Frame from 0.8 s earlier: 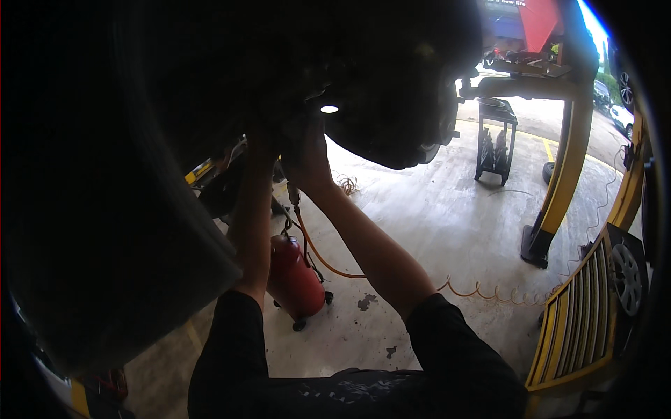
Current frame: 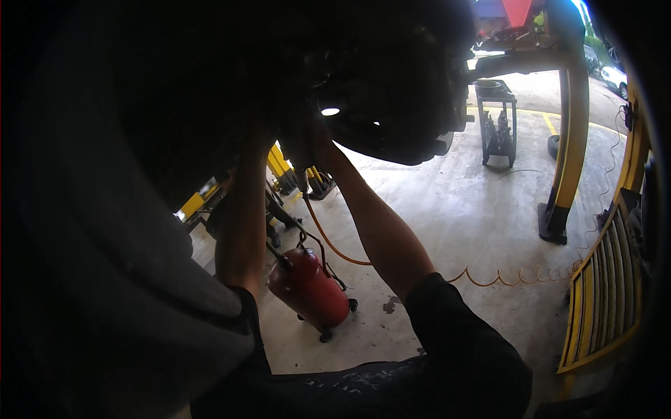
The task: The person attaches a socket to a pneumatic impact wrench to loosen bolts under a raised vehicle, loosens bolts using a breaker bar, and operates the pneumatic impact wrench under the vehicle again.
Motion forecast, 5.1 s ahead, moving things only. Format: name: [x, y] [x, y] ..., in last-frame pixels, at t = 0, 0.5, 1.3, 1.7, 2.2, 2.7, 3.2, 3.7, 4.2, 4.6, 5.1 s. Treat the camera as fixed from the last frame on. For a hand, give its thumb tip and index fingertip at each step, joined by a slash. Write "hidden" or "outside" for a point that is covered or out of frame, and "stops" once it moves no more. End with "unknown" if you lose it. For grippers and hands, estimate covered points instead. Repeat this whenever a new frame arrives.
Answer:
left hand: [257, 103]/[271, 96] [268, 109]/[274, 96] [252, 102]/[272, 95] [251, 100]/[272, 94] [262, 121]/[258, 105] [343, 66]/[346, 41] [342, 60]/[344, 40] [299, 94]/[284, 62] [299, 91]/[285, 56] [337, 64]/[340, 38] [339, 61]/[345, 43]
right hand: [305, 110]/[288, 119] [309, 109]/[289, 113] [281, 127]/[277, 118] [282, 126]/[278, 119] [286, 116]/[273, 118] [285, 142]/[282, 123] [278, 140]/[276, 124] [303, 107]/[282, 118] [293, 106]/[278, 120] [278, 137]/[279, 124] [279, 130]/[286, 104]

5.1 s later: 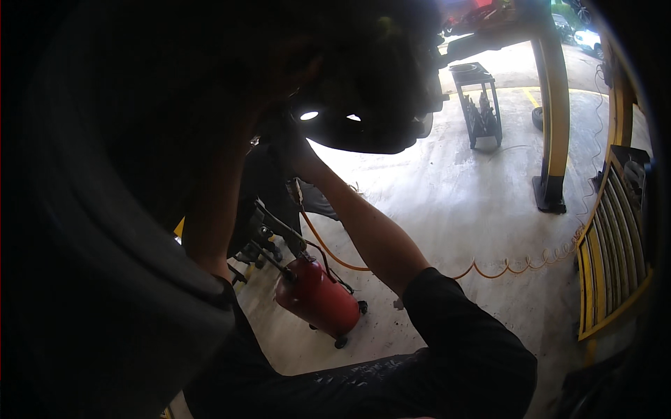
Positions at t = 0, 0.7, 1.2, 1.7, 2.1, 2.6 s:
pneumatic impact wrench with socket: [280, 146] [269, 156] [269, 167] [333, 262] [408, 296] [548, 250]
left hand: [314, 62]/[317, 44] [300, 62]/[302, 42] [297, 71]/[297, 53] [263, 94]/[260, 83] [341, 258]/[341, 245] [486, 237]/[488, 242]
right hand: [266, 138]/[269, 112] [271, 150]/[267, 144] [285, 174]/[277, 181] [361, 268]/[348, 287] [429, 315]/[417, 321] [552, 269]/[531, 271]

